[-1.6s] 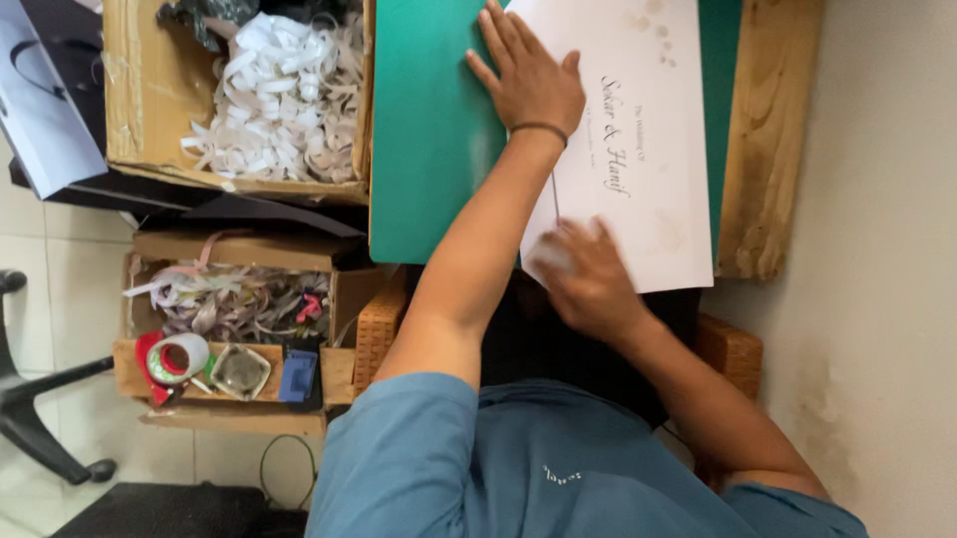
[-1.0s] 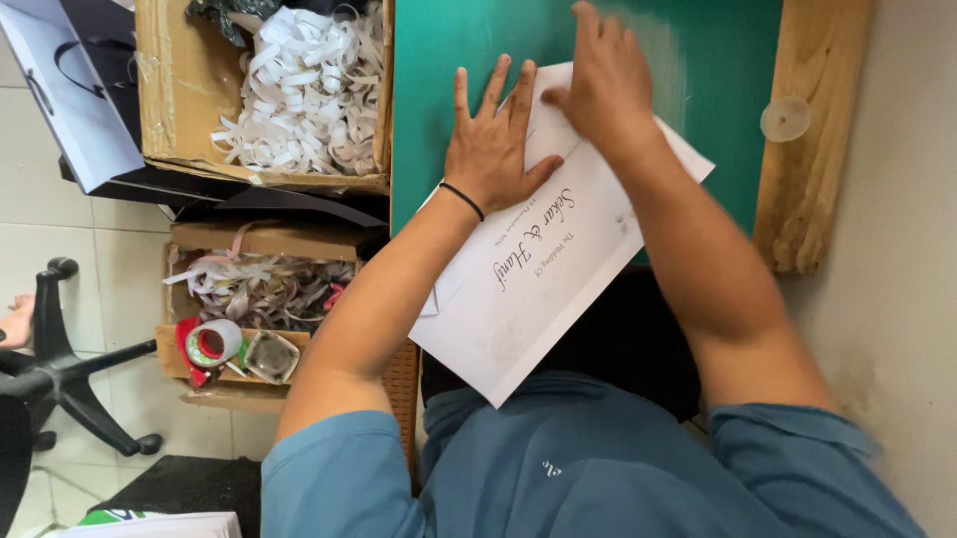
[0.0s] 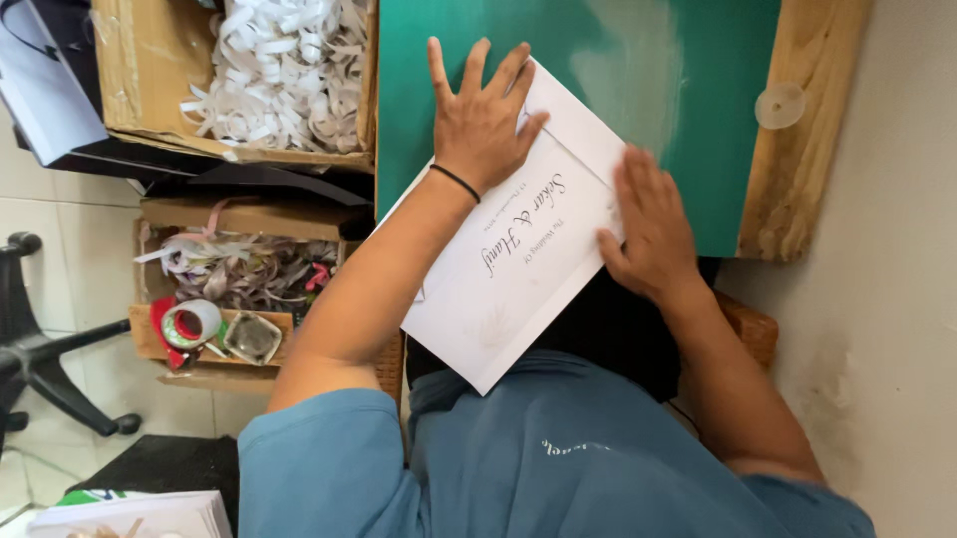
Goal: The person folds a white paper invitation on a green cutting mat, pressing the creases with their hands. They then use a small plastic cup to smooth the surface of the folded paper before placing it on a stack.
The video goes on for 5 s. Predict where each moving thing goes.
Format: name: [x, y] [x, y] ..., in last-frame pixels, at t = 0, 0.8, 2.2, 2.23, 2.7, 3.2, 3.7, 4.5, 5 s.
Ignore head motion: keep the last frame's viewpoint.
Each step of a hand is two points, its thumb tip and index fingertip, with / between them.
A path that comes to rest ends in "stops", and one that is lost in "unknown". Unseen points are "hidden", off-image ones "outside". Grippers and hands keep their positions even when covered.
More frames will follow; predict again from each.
white folded wedding invitation: [511, 227] [491, 222] [517, 75] [506, 62] [558, 188] [568, 216] [576, 232] [569, 230] [534, 234]
small round translucent plastic cup: [779, 106] [608, 135] [751, 154] stops
left hand: [545, 113]/[529, 62] [544, 96]/[539, 14] outside [362, 36]/[349, 39] [570, 103]/[531, 13] [528, 67]/[519, 32] [545, 197]/[569, 108] [551, 204]/[533, 137] [565, 108]/[488, 57]
right hand: [594, 232]/[615, 163] [571, 149]/[562, 130] [729, 165]/[741, 140] [716, 163]/[729, 139] [575, 165]/[582, 112] [560, 139]/[575, 60] [561, 146]/[596, 58] [568, 145]/[579, 66] [582, 187]/[652, 131]

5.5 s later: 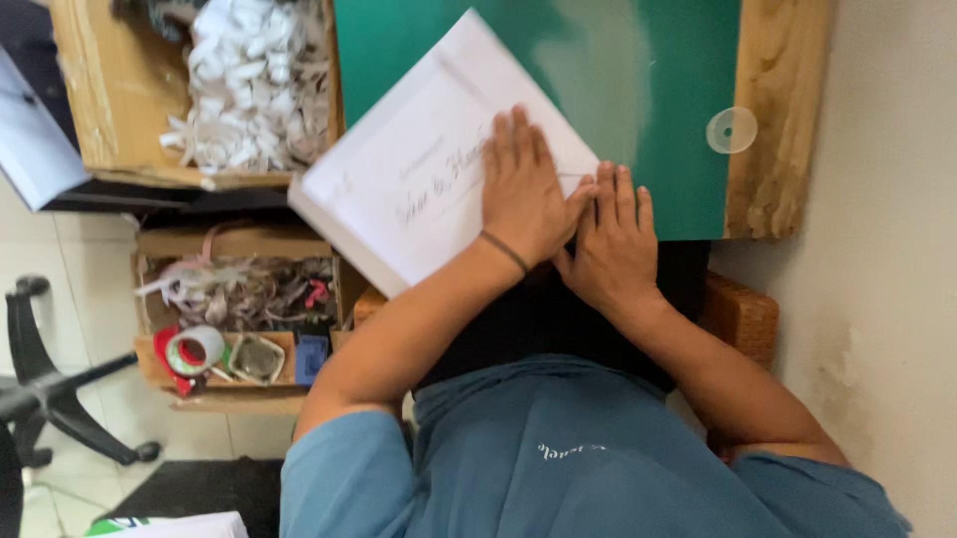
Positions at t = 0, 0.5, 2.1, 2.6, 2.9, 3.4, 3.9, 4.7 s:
white folded wedding invitation: [446, 167] [476, 87] [475, 85] hidden hidden hidden hidden outside
small round translucent plastic cup: [731, 130] hidden [609, 205] [673, 92] [672, 92] [667, 97] [649, 101] [582, 165]
left hand: [590, 189]/[532, 131] [567, 145]/[567, 88] [565, 148]/[586, 133] unknown
right hand: [549, 240]/[584, 180] [682, 157]/[688, 125] [602, 198]/[593, 184] [634, 102]/[635, 80] [631, 104]/[633, 82] [626, 119]/[635, 90] [617, 114]/[638, 105] [562, 201]/[574, 174]

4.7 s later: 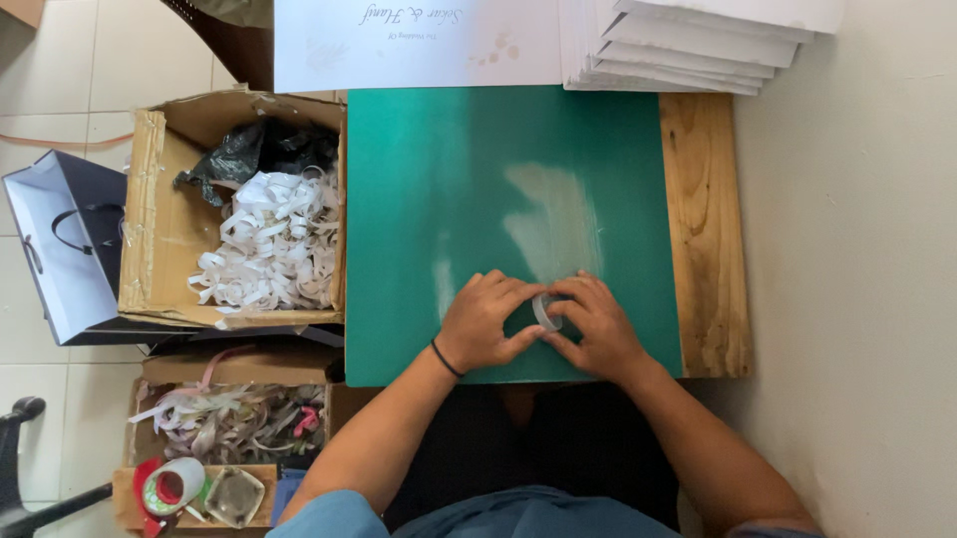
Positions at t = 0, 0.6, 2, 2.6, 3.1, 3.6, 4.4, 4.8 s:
left hand: [547, 334]/[541, 289] [545, 339]/[548, 294] [544, 333]/[541, 309] [531, 316]/[543, 303] [538, 327]/[538, 315] [550, 333]/[543, 291] stops
right hand: [543, 333]/[551, 310] [552, 331]/[557, 299] [559, 322]/[556, 303] [553, 326]/[552, 300] [550, 332]/[552, 313] stops

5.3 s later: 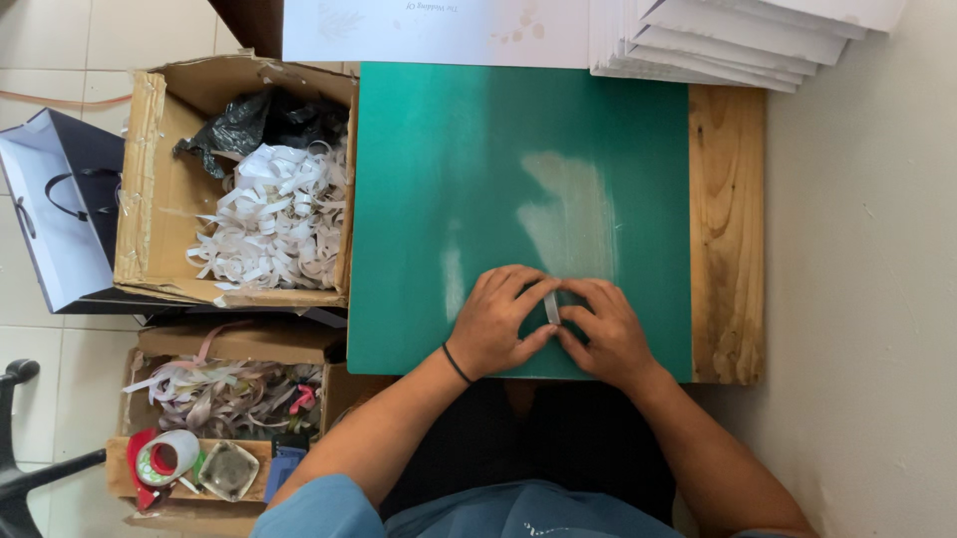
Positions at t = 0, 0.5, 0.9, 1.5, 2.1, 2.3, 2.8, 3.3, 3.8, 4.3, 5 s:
small round translucent plastic cup: [552, 308] [555, 308] [562, 303] [557, 305] [553, 301] [554, 300] [549, 297] [549, 297] [547, 297] [548, 298] [563, 286]
left hand: [553, 329]/[555, 282] [552, 330]/[551, 290] [548, 313]/[549, 278] outside outside outside outside outside outside outside [547, 312]/[545, 276]
right hand: [555, 328]/[563, 315] [554, 332]/[558, 312] [563, 326]/[568, 316] [560, 327]/[562, 309] [556, 324]/[559, 307] [556, 323]/[560, 307] [551, 321]/[556, 303] [551, 321]/[555, 305] [549, 320]/[553, 306] [550, 322]/[554, 303] [562, 307]/[564, 290]

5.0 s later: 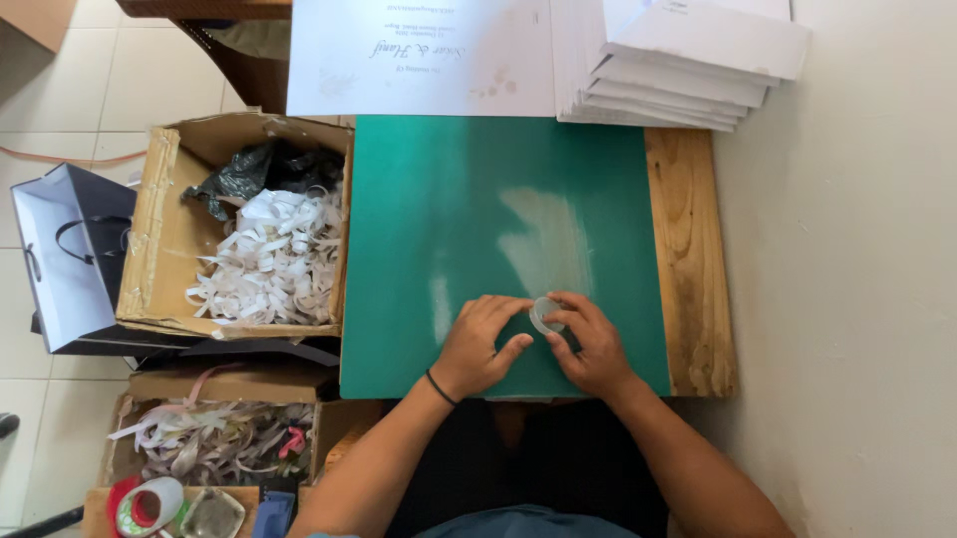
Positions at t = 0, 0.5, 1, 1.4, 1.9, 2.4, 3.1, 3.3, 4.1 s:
small round translucent plastic cup: [547, 314] [542, 320] [541, 322] [543, 324] [543, 327] [544, 333] [538, 337] stops
left hand: [532, 338]/[529, 304] [527, 334]/[529, 306] [524, 336]/[534, 314] [524, 338]/[533, 314] [525, 342]/[531, 322] [533, 352]/[528, 338] [541, 362]/[533, 335] [538, 359]/[531, 320] [540, 360]/[537, 321]
right hand: [547, 334]/[548, 318] [542, 337]/[547, 322] [543, 338]/[547, 322] [543, 340]/[547, 326] [545, 345]/[548, 327] [545, 351]/[549, 326] [543, 355]/[546, 322] [540, 359]/[548, 336] [538, 364]/[542, 341]

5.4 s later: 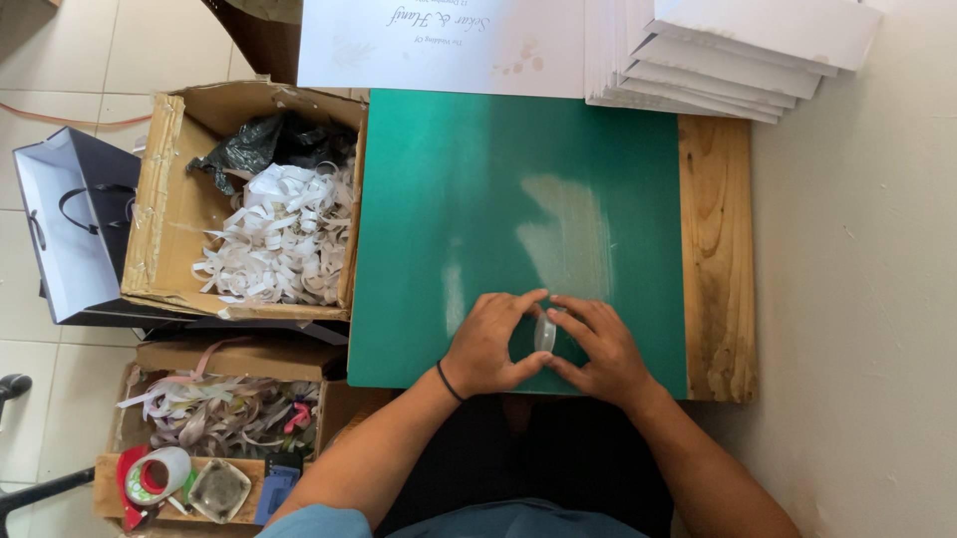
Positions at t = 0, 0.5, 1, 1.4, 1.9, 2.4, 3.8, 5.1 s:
left hand: [550, 356]/[543, 292] [548, 350]/[549, 304] [547, 342]/[551, 304] [547, 344]/[555, 305] [554, 357]/[557, 323] [554, 362]/[548, 333] [544, 333]/[545, 306] [548, 334]/[548, 301]
right hand: [543, 358]/[549, 311] [545, 352]/[554, 308] [545, 349]/[556, 304] [547, 344]/[551, 314] [561, 331]/[568, 317] [560, 332]/[561, 310] [543, 344]/[558, 301] [547, 335]/[564, 332]

